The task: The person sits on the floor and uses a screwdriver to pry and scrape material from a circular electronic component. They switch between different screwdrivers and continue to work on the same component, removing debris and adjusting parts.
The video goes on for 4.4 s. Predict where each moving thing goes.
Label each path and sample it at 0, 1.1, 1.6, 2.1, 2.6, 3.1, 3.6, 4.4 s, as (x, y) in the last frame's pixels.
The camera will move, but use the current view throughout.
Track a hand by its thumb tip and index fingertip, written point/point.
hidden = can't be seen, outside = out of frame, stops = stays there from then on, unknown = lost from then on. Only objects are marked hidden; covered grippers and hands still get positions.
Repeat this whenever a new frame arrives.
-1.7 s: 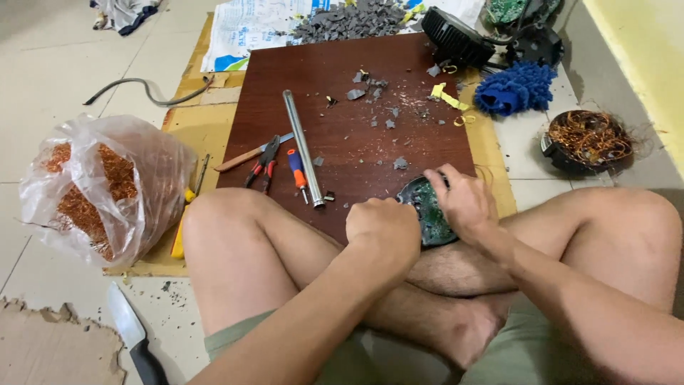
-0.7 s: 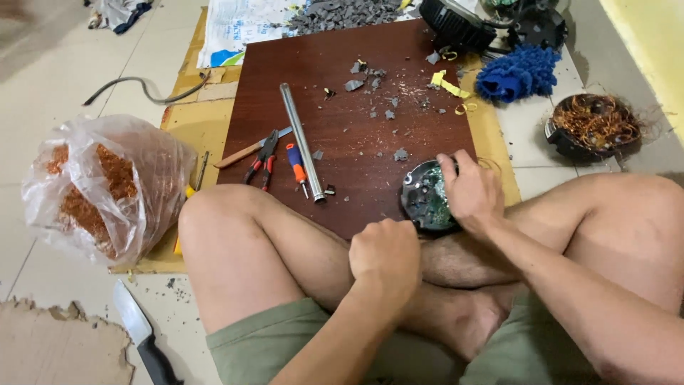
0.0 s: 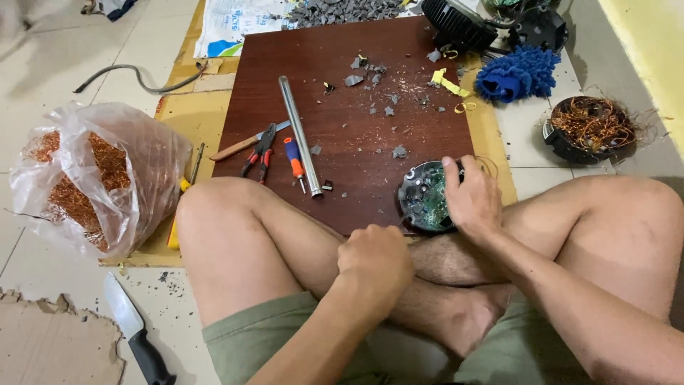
round black housing with green circuit board: (431, 197) (429, 196) (428, 195) (421, 163) (422, 120) (436, 169) (420, 173) (422, 179)
blue-handled screwdriver: hidden (399, 223) (389, 223) (363, 200) (347, 184) (345, 175) (333, 174) (333, 174)
yellow and red screwdriver: (185, 185) (185, 185) (185, 185) (185, 185) (185, 185) (185, 185) (170, 226) (229, 154)
left hand: (388, 255)/(385, 256) (394, 253)/(396, 254) (375, 242)/(379, 239) (355, 216)/(364, 218) (347, 195)/(351, 193) (337, 189)/(332, 183) (186, 195)/(191, 202) (219, 106)/(218, 113)
right hand: (444, 161)/(451, 170) (446, 162)/(455, 168) (443, 162)/(452, 169) (431, 165)/(451, 147) (430, 144)/(441, 113) (448, 171)/(464, 159) (433, 166)/(451, 162) (440, 166)/(455, 159)

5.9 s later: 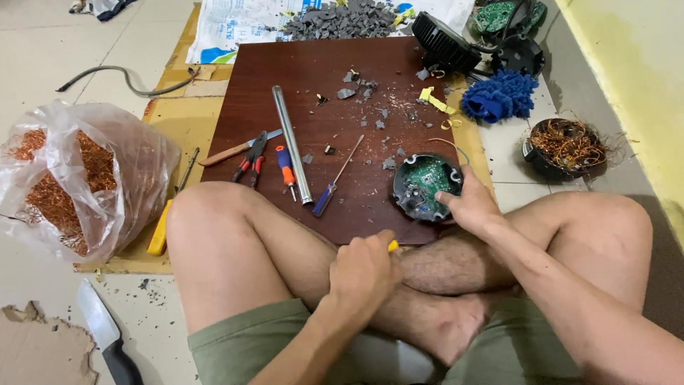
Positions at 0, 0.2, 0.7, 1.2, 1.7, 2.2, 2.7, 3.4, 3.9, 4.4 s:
yellow and red screwdriver: (392, 246) (396, 240) (399, 240) (403, 240) (404, 240) (405, 241) (402, 242) (403, 243) (405, 234) (396, 236)
left hand: (392, 257)/(388, 250) (394, 247)/(394, 244) (398, 250)/(398, 243) (400, 250)/(395, 243) (408, 241)/(399, 246) (400, 235)/(394, 239) (397, 237)/(388, 242) (408, 253)/(392, 249) (400, 249)/(386, 232) (390, 249)/(374, 228)

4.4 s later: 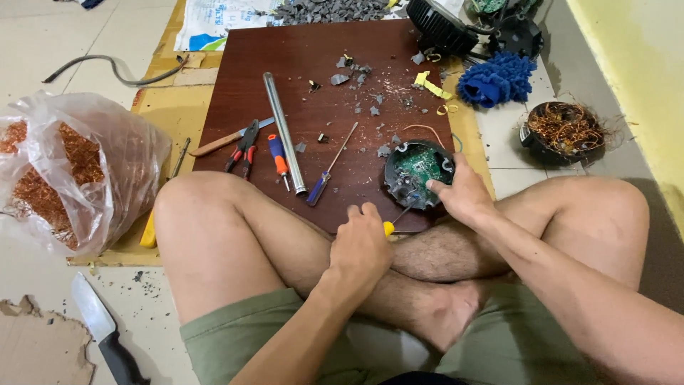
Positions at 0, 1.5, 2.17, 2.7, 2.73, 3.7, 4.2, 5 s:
yellow and red screwdriver: (388, 228) (389, 228) (388, 228) (386, 228) (386, 229) (388, 231) (387, 230) (371, 215)
left hand: (383, 241)/(366, 220) (397, 229)/(369, 231) (382, 223)/(370, 236) (398, 231)/(371, 238) (394, 234)/(370, 236) (387, 226)/(377, 245) (386, 225)/(377, 247) (375, 215)/(379, 215)

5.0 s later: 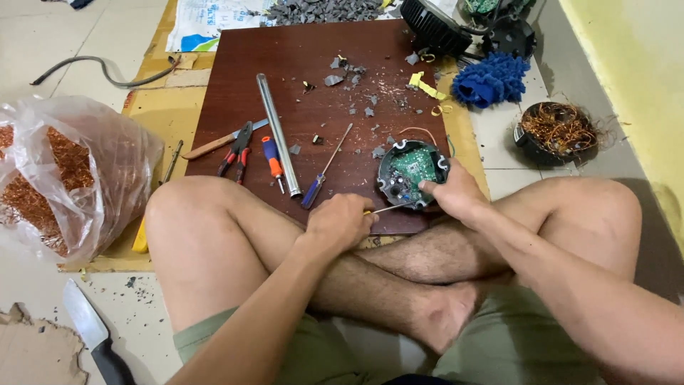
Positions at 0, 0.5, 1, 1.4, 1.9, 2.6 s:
yellow and red screwdriver: (366, 215) (340, 183) (343, 183) (345, 184) (344, 183) (332, 182)
left hand: (370, 216)/(373, 215) (339, 169)/(345, 171) (344, 173)/(348, 176) (348, 178)/(350, 180) (350, 177)/(349, 179) (340, 192)/(327, 180)
right hand: (416, 184)/(435, 170) (405, 208)/(411, 194) (408, 213)/(410, 205) (407, 216)/(409, 205) (434, 172)/(429, 172) (419, 158)/(441, 153)

